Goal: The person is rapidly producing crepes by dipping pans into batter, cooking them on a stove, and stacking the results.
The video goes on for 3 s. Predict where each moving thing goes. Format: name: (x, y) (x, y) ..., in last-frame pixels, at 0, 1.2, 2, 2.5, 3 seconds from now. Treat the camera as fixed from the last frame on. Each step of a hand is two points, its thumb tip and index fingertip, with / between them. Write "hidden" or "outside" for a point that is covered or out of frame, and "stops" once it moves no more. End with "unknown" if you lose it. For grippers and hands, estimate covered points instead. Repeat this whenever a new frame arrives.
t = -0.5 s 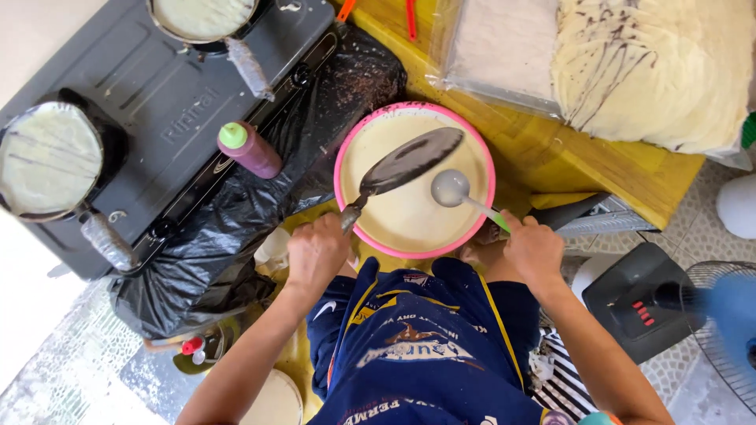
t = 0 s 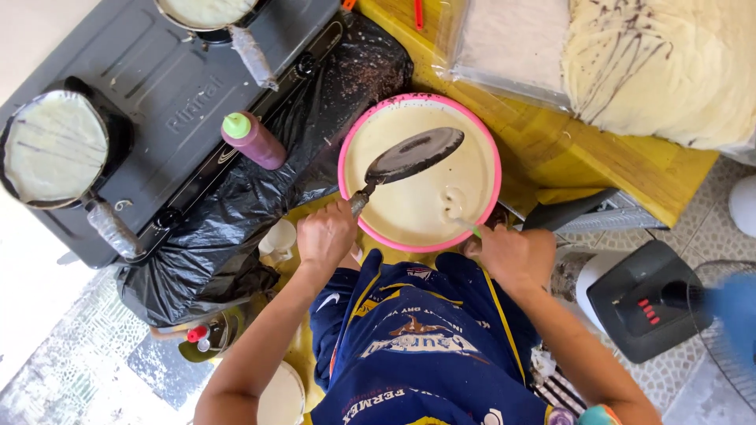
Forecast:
black crepe pan with wrapped handle: (412, 157) (205, 80) (85, 134) hidden hidden
black crepe pan with wrapped handle: (57, 151) outside (502, 50) outside outside
ladle with green handle: (464, 221) hidden (470, 246) stops
thin crepe with chocolate streaks: (54, 146) outside (500, 46) (561, 2) outside
left hand: (350, 214)/(339, 217) (261, 192)/(270, 195) unknown
right hand: (479, 244)/(479, 229) (40, 162)/(45, 176) (540, 155)/(514, 135) (645, 47)/outside outside

